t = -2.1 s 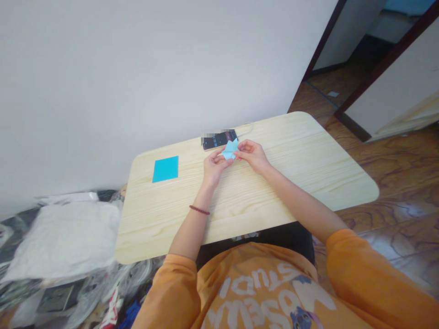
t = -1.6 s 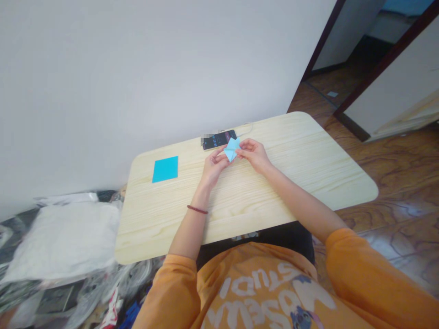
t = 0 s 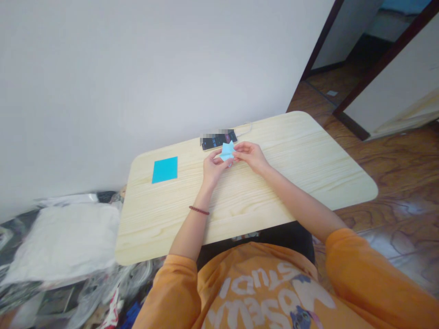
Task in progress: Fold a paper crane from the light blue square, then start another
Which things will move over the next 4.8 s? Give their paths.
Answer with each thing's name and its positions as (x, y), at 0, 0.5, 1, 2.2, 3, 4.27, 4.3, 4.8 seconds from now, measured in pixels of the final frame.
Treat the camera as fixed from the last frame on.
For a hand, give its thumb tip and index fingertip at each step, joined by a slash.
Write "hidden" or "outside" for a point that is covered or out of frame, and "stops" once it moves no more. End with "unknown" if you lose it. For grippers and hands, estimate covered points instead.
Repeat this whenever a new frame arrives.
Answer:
right hand: (232, 154)/(235, 150) (230, 157)/(232, 147) (232, 155)/(236, 146) (237, 151)/(244, 142) (232, 158)/(234, 153) stops

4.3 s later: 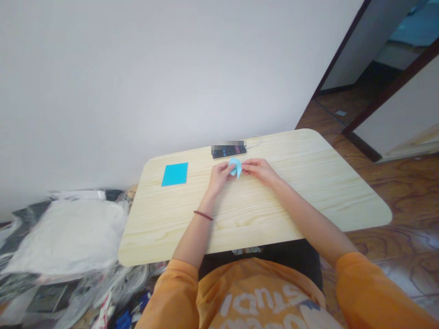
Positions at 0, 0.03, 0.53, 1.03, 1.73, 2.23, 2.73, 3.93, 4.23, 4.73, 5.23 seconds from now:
light blue folded origami paper: (236, 167) (236, 167) (236, 167) (237, 171) (237, 173) (237, 172) (238, 175) stops
left hand: (237, 165)/(237, 165) (237, 165)/(238, 165) (237, 164)/(237, 167) (238, 166)/(234, 167) (238, 166)/(232, 166) (243, 174)/(235, 165) (244, 179)/(236, 166) (247, 177)/(238, 168) (247, 180)/(239, 169) (247, 183)/(238, 172) (246, 178)/(236, 169)
right hand: (241, 167)/(241, 166) (241, 167)/(241, 166) (241, 165)/(241, 166) (240, 168)/(242, 168) (238, 170)/(240, 170) (239, 170)/(241, 170) (239, 172)/(238, 170) (240, 169)/(241, 171) (240, 169)/(241, 171) (246, 159)/(245, 164) (241, 167)/(243, 170)

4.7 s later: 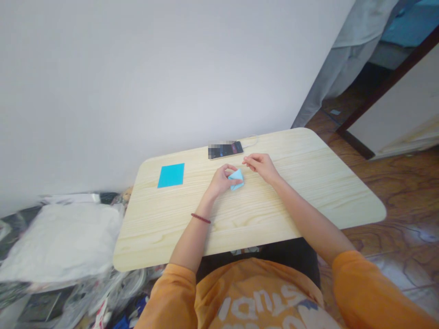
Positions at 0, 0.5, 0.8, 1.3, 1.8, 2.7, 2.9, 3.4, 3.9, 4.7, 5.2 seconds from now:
light blue folded origami paper: (237, 179) (235, 176) (235, 174) (232, 170) (231, 169) (231, 173) (232, 173) (234, 179) (231, 170) (234, 177) (232, 171)
left hand: (244, 182)/(235, 171) (243, 178)/(233, 169) (240, 175)/(232, 167) (237, 171)/(227, 164) (235, 168)/(225, 165) (236, 173)/(225, 166) (238, 176)/(227, 167) (240, 183)/(232, 173) (236, 169)/(226, 165) (238, 177)/(230, 170) (237, 171)/(228, 166)
right hand: (242, 158)/(242, 164) (238, 167)/(240, 169) (237, 167)/(238, 170) (237, 167)/(238, 169) (236, 168)/(238, 170) (238, 171)/(238, 173) (238, 170)/(238, 172) (239, 167)/(240, 169) (237, 168)/(238, 170) (238, 168)/(239, 170) (238, 165)/(241, 167)

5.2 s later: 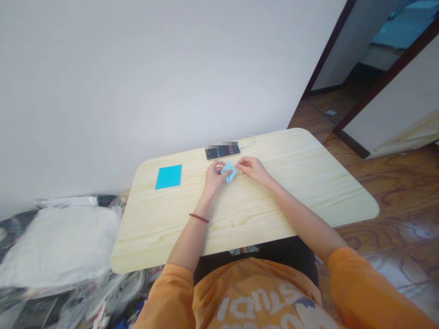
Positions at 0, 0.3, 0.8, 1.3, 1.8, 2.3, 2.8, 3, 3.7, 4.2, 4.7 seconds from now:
light blue folded origami paper: (229, 172) (229, 171) (229, 165) (238, 165) (238, 165) (235, 169) (237, 170) stops
left hand: (234, 171)/(226, 166) (233, 170)/(226, 163) (230, 169)/(219, 158) (236, 169)/(227, 159) (235, 168)/(234, 163) (231, 164)/(228, 160) (234, 168)/(232, 166) stops
right hand: (235, 166)/(238, 168) (233, 170)/(237, 168) (231, 168)/(235, 168) (235, 166)/(237, 161) (236, 162)/(237, 158) (236, 164)/(234, 162) (240, 165)/(237, 165) (240, 165)/(237, 166) (239, 169)/(236, 171) stops

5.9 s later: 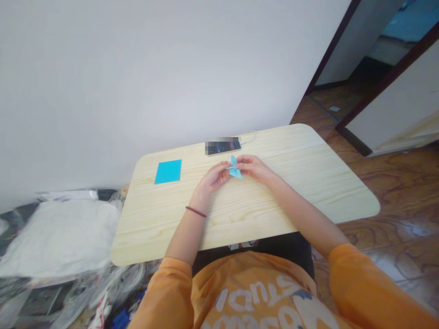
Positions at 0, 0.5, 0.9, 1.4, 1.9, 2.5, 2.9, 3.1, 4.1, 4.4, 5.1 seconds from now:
left hand: (232, 164)/(229, 164) (236, 165)/(233, 157) (233, 161)/(230, 160) (235, 164)/(231, 160) (234, 163)/(231, 160) (234, 163)/(230, 159) (234, 164)/(230, 159) (233, 163)/(229, 159) (239, 172)/(229, 167) (239, 170)/(233, 166) (242, 174)/(234, 169)

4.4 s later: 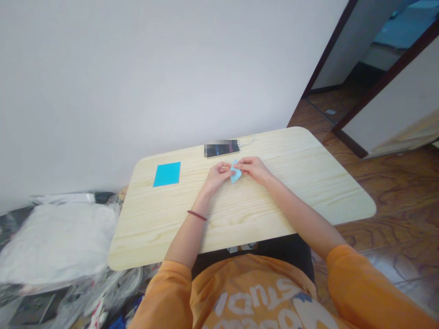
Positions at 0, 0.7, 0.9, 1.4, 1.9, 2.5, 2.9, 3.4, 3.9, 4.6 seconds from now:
left hand: (238, 172)/(232, 169) (241, 176)/(233, 171) (240, 176)/(233, 171) (240, 177)/(232, 172) (239, 176)/(229, 171) (236, 174)/(226, 171) (236, 173)/(225, 170) (234, 170)/(223, 169) (235, 170)/(222, 172) (238, 176)/(226, 173)
right hand: (233, 166)/(236, 167) (235, 162)/(239, 167) (235, 161)/(238, 167) (238, 157)/(239, 165) (233, 163)/(236, 167) (233, 166)/(235, 169) (232, 167)/(234, 170) (231, 168)/(234, 169) (233, 167)/(235, 169) (236, 161)/(237, 164)

